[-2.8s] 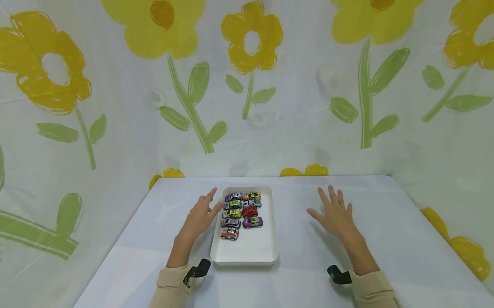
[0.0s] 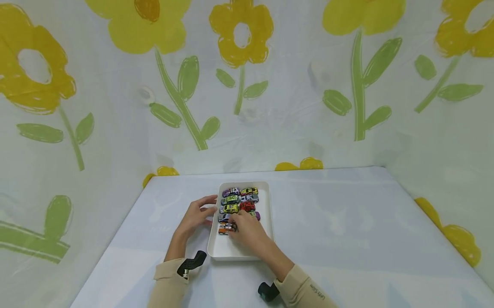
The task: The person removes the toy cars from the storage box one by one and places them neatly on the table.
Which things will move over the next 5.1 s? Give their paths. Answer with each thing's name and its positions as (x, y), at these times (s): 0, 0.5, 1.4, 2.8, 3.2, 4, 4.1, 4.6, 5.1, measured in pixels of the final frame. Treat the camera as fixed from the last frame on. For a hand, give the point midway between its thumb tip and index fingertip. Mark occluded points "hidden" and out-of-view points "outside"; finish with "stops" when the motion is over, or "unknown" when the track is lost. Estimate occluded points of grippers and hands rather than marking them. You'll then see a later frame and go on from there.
orange and white toy car: (227, 228) (226, 228) (226, 229) (284, 188) (286, 194) (277, 194) stops
right hand: (226, 229) (226, 229) (225, 231) (284, 191) (290, 193) (285, 194) (284, 194) (280, 194) (280, 193)

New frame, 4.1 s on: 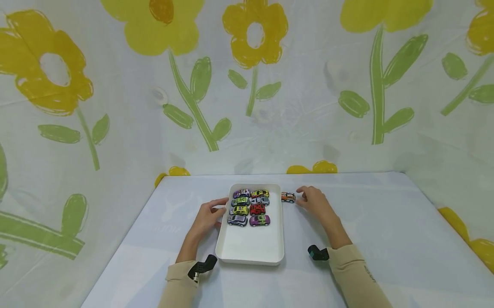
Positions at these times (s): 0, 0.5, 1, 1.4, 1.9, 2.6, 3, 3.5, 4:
right hand: (296, 198) (291, 198) (291, 197) (296, 198) (294, 197) (290, 192) (276, 199) (261, 216) (258, 219)

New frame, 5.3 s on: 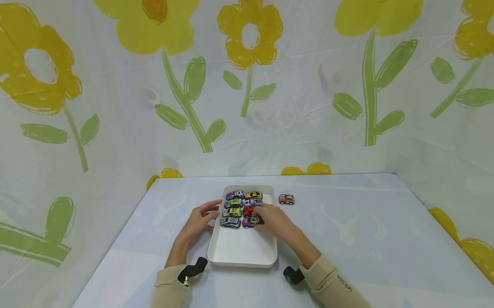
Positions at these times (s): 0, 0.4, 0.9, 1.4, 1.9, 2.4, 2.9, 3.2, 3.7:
purple and green toy car: (252, 222) (252, 219) (267, 205) (283, 201) (289, 205) stops
right hand: (252, 225) (253, 222) (268, 209) (283, 204) (290, 207) (290, 209) (291, 207) (288, 202) (250, 210)

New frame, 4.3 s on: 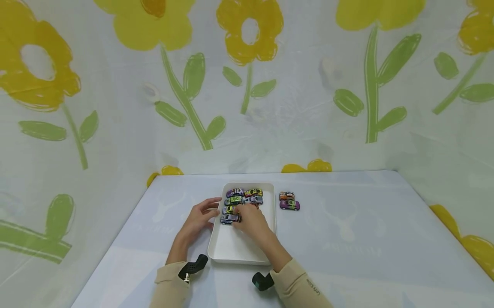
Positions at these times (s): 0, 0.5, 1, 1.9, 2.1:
silver-lavender toy car: (230, 219) (229, 219) (230, 219) (237, 212) (250, 206)
right hand: (231, 221) (231, 221) (231, 220) (239, 214) (251, 210)

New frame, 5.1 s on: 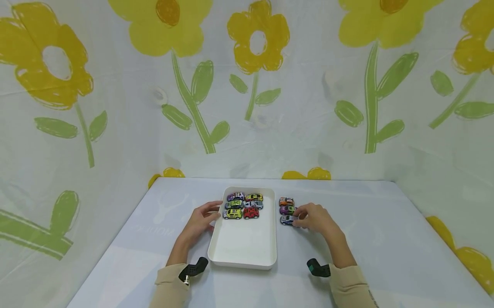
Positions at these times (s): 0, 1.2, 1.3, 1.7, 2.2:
right hand: (293, 222) (289, 213) (287, 212) (277, 211) (256, 216)

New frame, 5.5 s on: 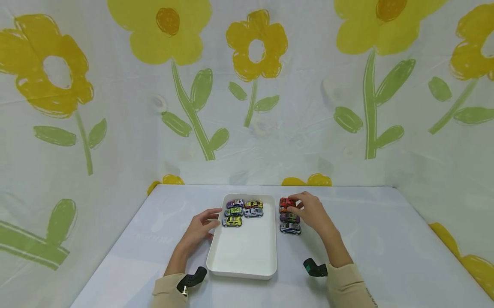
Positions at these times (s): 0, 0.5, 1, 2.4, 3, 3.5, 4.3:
red toy car: (287, 203) (299, 202) (304, 207) (304, 210) stops
right hand: (287, 205) (299, 204) (303, 208) (303, 212) (302, 206) (285, 201) (239, 214)

